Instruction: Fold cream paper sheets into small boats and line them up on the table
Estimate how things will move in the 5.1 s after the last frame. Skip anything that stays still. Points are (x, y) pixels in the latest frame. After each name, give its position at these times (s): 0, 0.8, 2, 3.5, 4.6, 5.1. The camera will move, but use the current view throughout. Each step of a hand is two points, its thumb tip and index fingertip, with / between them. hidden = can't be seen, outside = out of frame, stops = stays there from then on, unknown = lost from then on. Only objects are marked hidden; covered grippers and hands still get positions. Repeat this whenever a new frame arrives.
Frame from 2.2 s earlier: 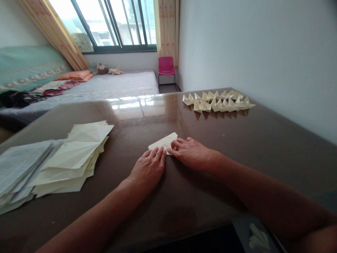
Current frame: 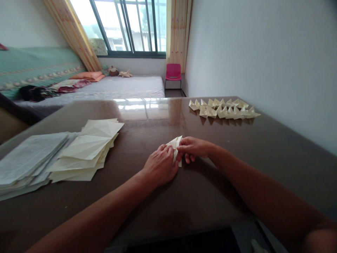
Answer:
folded cream paper: (175, 148) (173, 147) (171, 147) (170, 147) (172, 140) (171, 144)
left hand: (177, 162)/(175, 155) (166, 154)/(170, 155) (166, 149)/(169, 147) (158, 158)/(157, 162) (167, 140)/(162, 140) (166, 150)/(170, 151)
right hand: (174, 150)/(178, 157) (181, 148)/(174, 146) (179, 143)/(179, 143) (178, 141)/(180, 141) (171, 145)/(170, 137) (179, 148)/(176, 147)

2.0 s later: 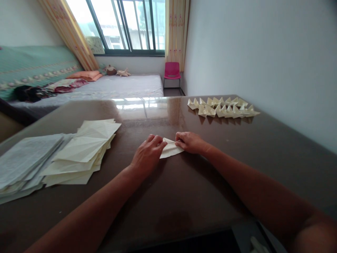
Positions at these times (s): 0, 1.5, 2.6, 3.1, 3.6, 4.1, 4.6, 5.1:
folded cream paper: (170, 148) (169, 147) (170, 141) (169, 144) (171, 143) stops
left hand: (164, 150)/(167, 147) (156, 159)/(155, 163) (165, 141)/(160, 141) (165, 151)/(168, 151) (163, 144)/(164, 145) (163, 145)/(167, 142) (166, 151)/(174, 147) (166, 154)/(172, 148)
right hand: (177, 143)/(178, 143) (177, 142)/(179, 141) (169, 145)/(168, 138) (177, 148)/(175, 148) (181, 141)/(181, 143) (180, 139)/(182, 139) (181, 140)/(181, 139) (186, 148)/(184, 149)

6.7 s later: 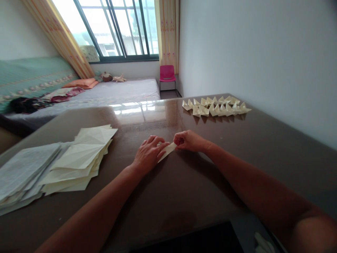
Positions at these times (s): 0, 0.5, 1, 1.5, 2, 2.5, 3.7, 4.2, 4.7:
folded cream paper: (167, 150) (170, 149) (171, 148) (171, 149) (171, 149) (171, 148) (165, 136) (171, 148) (170, 150)
left hand: (167, 151)/(169, 145) (168, 149)/(168, 149) (167, 154)/(168, 153) (168, 151)/(167, 152) (168, 149)/(169, 148) (170, 150)/(169, 145) (157, 140)/(158, 145) (162, 144)/(160, 150) (162, 146)/(160, 144)
right hand: (177, 149)/(177, 146) (177, 148)/(175, 146) (177, 147)/(173, 148) (176, 150)/(174, 150) (174, 146)/(175, 148) (174, 145)/(175, 145) (175, 138)/(179, 142) (170, 142)/(172, 141) (167, 148)/(164, 142)

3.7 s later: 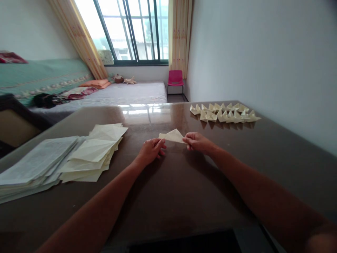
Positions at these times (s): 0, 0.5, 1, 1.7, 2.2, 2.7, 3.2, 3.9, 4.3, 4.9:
folded cream paper: (173, 137) (179, 150) (177, 151) (176, 151) (170, 150) (174, 152) (173, 152) (175, 152) (178, 149) (179, 144)
left hand: (166, 140)/(166, 146) (170, 145)/(168, 150) (170, 147)/(168, 145) (170, 150)/(167, 146) (170, 147)/(169, 147) (171, 150)/(170, 152) (170, 147)/(168, 146) (173, 149)/(169, 151) (169, 149)/(171, 146) (169, 143)/(171, 138)
right hand: (182, 140)/(186, 144) (178, 144)/(180, 143) (175, 149)/(171, 143) (171, 149)/(171, 145) (172, 151)/(172, 153) (172, 150)/(172, 151) (172, 148)/(172, 146) (171, 150)/(171, 150) (183, 134)/(181, 134) (179, 140)/(180, 141)

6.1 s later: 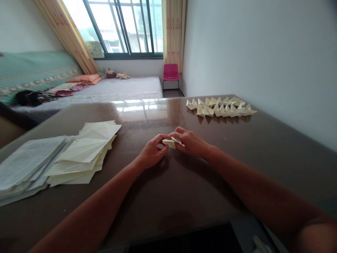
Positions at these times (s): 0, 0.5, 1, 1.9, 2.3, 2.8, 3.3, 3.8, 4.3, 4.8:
folded cream paper: (172, 143) (169, 144) (170, 149) (169, 153) (171, 149) stops
left hand: (169, 146)/(171, 140) (165, 143)/(165, 137) (161, 150)/(165, 148) (167, 154)/(169, 153) (167, 154)/(168, 154) (164, 152)/(166, 152) (163, 146)/(163, 145) (165, 148)/(168, 146) (161, 156)/(167, 150) (161, 154)/(163, 155)
right hand: (174, 144)/(168, 139) (172, 141)/(167, 134) (179, 147)/(173, 146) (173, 154)/(165, 144) (178, 159)/(173, 149) (177, 150)/(177, 151) (172, 143)/(172, 141) (172, 144)/(172, 143) (180, 150)/(176, 149) (172, 147)/(176, 144)

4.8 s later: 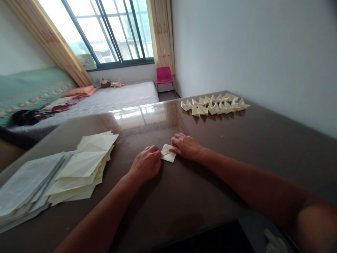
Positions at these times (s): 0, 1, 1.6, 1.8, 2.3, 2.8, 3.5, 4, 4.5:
folded cream paper: (168, 153) (165, 146) (168, 147) (168, 147) (168, 148) (168, 147) (168, 148) (167, 147) (166, 145)
left hand: (160, 159)/(162, 160) (161, 151)/(160, 144) (162, 149)/(164, 150) (163, 147)/(165, 144) (163, 150)/(170, 144) (160, 156)/(165, 152) (159, 156)/(162, 157) (156, 153)/(161, 153) (159, 149)/(163, 145)
right hand: (170, 150)/(174, 148) (171, 147)/(170, 146) (174, 147)/(173, 148) (173, 145)/(172, 144) (172, 146)/(170, 146) (178, 153)/(177, 154) (179, 149)/(179, 150) (172, 151)/(171, 143) (172, 147)/(167, 141)

